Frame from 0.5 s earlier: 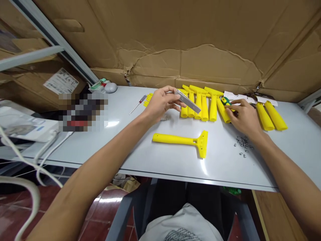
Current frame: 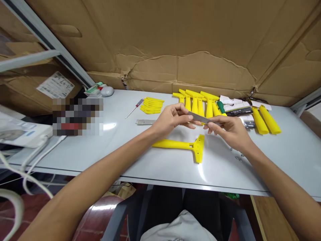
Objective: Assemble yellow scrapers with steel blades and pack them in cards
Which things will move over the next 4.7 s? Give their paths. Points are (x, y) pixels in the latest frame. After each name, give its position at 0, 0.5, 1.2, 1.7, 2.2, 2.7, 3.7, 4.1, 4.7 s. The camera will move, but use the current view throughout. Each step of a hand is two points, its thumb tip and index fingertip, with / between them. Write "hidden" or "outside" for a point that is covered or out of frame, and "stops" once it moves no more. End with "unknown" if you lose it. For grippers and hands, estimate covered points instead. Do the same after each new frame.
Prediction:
steel scraper blade: (200, 118) (199, 118) (205, 116) (209, 107) (211, 123) (208, 120) (207, 123) (201, 122) (198, 119)
steel scraper blade: hidden hidden hidden (158, 112) (150, 128) (151, 127) (153, 125) stops
left hand: (199, 117)/(185, 114) (199, 117)/(191, 115) (196, 110)/(190, 115) (164, 96)/(158, 101) (163, 115)/(159, 116) (201, 130)/(197, 127) (197, 127)/(194, 129) (190, 116)/(191, 118) (196, 114)/(188, 103)
right hand: (206, 125)/(204, 124) (206, 124)/(206, 124) (212, 118)/(222, 120) (219, 112)/(225, 114) (219, 112)/(226, 119) (215, 116)/(218, 120) (208, 124)/(211, 124) (207, 130)/(208, 125) (208, 127)/(213, 121)

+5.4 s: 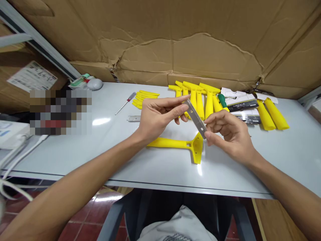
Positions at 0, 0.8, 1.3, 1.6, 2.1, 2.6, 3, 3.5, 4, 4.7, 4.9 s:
steel scraper blade: (196, 118) (196, 122) (198, 128) (205, 130) (211, 130) (210, 126) (210, 121) (210, 121) (207, 129) (211, 133) (208, 138)
left hand: (192, 105)/(190, 98) (197, 118)/(198, 98) (196, 123)/(203, 106) (202, 135)/(205, 111) (201, 138)/(197, 137) (202, 137)/(197, 139) (198, 151)/(194, 136) (198, 136)/(193, 136) (200, 143)/(199, 140) (201, 145)/(216, 150) (199, 156)/(203, 155)
right hand: (203, 134)/(205, 125) (197, 145)/(202, 124) (199, 144)/(199, 129) (201, 146)/(203, 132) (203, 146)/(204, 138) (206, 131)/(210, 128) (205, 125)/(216, 101) (219, 110)/(220, 111) (209, 114)/(214, 122) (209, 116)/(214, 124) (205, 119)/(210, 125)

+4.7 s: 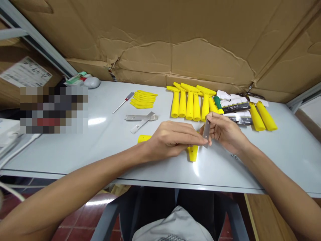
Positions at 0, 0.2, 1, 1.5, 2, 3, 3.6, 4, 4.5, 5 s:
yellow scraper handle: (192, 153) (192, 153) (189, 137) (187, 139) (195, 139) (194, 126) (196, 125) (199, 127) (190, 127) (184, 128)
steel scraper blade: (206, 132) (204, 137) (198, 144) (203, 142) (201, 141) (202, 129) (204, 128) (207, 133) (203, 125) (196, 126)
left hand: (197, 143)/(210, 148) (195, 153)/(199, 152) (197, 159)/(189, 163) (190, 153)/(191, 127) (189, 139)/(199, 136) (191, 133)/(201, 131) (191, 133)/(201, 129) (193, 137)/(205, 132) (188, 131)/(203, 125) (198, 124)/(183, 129)
right hand: (204, 117)/(210, 124) (201, 119)/(206, 125) (193, 129)/(197, 134) (197, 125)/(199, 129) (196, 124)/(200, 129) (206, 116)/(205, 113) (205, 116)/(208, 121) (203, 116)/(211, 121) (198, 131)/(203, 126) (194, 132)/(194, 129)

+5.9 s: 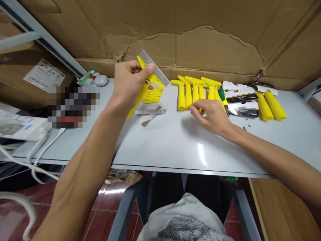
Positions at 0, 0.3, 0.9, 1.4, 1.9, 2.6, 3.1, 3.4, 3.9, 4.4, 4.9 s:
yellow scraper handle: (143, 90) (130, 86) (133, 86) (135, 86) (138, 90) (185, 118) (187, 120) (188, 122) (187, 119) (185, 120) (178, 120)
steel scraper blade: (154, 68) (134, 59) (135, 59) (138, 60) (141, 62) (195, 115) (194, 116) (193, 112) (202, 117) (202, 113) (201, 106)
yellow clamp plate: hidden hidden hidden (157, 95) (163, 85) (206, 102) (204, 112) (198, 118) (197, 117) (197, 114) (196, 107)
left hand: (158, 61)/(150, 72) (135, 52)/(126, 67) (134, 48)/(129, 65) (132, 48)/(133, 66) (139, 48)/(139, 68) (197, 113)/(190, 115) (197, 116)/(191, 116) (196, 115)/(190, 117) (200, 122)/(191, 120) (202, 117)/(191, 113) (202, 109)/(193, 114)
right hand: (190, 107)/(189, 113) (144, 85)/(151, 87) (150, 100)/(145, 92) (157, 97)/(156, 92) (167, 88)/(161, 82) (204, 110)/(198, 95) (202, 114)/(202, 105) (194, 120)/(196, 108) (193, 117)/(198, 116) (195, 121)/(202, 118) (212, 109)/(213, 105)

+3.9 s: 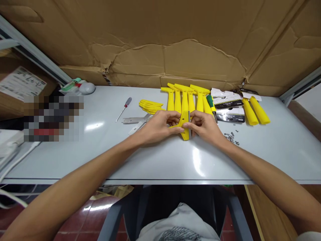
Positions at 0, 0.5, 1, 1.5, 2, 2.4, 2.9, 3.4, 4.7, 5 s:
yellow scraper handle: (175, 127) (172, 129) (164, 129) (163, 126) (165, 130) (173, 129) (176, 131) (174, 129) (177, 138) (177, 137)
steel scraper blade: (190, 125) (189, 121) (187, 114) (182, 102) (187, 109) (194, 123) (196, 129) (193, 126) (198, 137) (197, 137)
yellow clamp plate: (185, 125) (184, 122) (182, 115) (177, 106) (182, 113) (188, 124) (191, 129) (188, 126) (193, 136) (192, 136)
small steel screw: hidden hidden hidden hidden hidden hidden (231, 125) (232, 118) hidden hidden
left hand: (187, 130)/(179, 128) (189, 125)/(179, 121) (188, 118)/(180, 122) (185, 108)/(179, 109) (188, 115)/(182, 120) (189, 127)/(182, 133) (191, 131)/(184, 136) (189, 129)/(184, 124) (194, 141)/(189, 129) (197, 142)/(189, 128)
right hand: (180, 125)/(187, 123) (181, 129)/(190, 126) (197, 118)/(199, 113) (187, 126)/(189, 127) (196, 122)/(200, 123) (237, 126)/(237, 127) (235, 125)/(236, 129) (235, 123)/(232, 121) (191, 132)/(192, 133) (192, 130)/(191, 133)

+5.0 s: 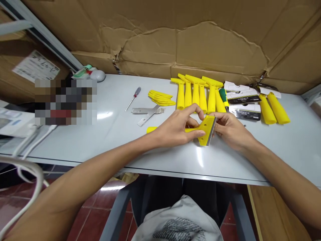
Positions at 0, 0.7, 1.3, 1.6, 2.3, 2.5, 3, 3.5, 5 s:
steel scraper blade: (211, 131) (206, 126) (206, 122) hidden hidden hidden hidden (213, 118) (211, 124)
yellow clamp plate: (206, 130) (201, 125) (201, 122) (203, 125) (202, 124) (202, 123) (203, 121) (205, 120) (205, 123)
small steel screw: hidden (242, 108) (233, 113) (204, 123) (202, 121) hidden hidden hidden hidden
left hand: (211, 137)/(202, 121) (202, 129)/(199, 120) (202, 127)/(198, 118) (203, 129)/(201, 122) (204, 129)/(201, 122) (203, 129)/(200, 121) (205, 126)/(201, 120) (202, 124)/(201, 121) (203, 126)/(197, 132)
right hand: (206, 124)/(203, 127) (237, 109)/(242, 117) (232, 114)/(233, 111) (204, 124)/(204, 125) (203, 123)/(204, 120) (201, 124)/(206, 118) (203, 123)/(208, 120) (203, 125)/(211, 117) (201, 127)/(209, 125)

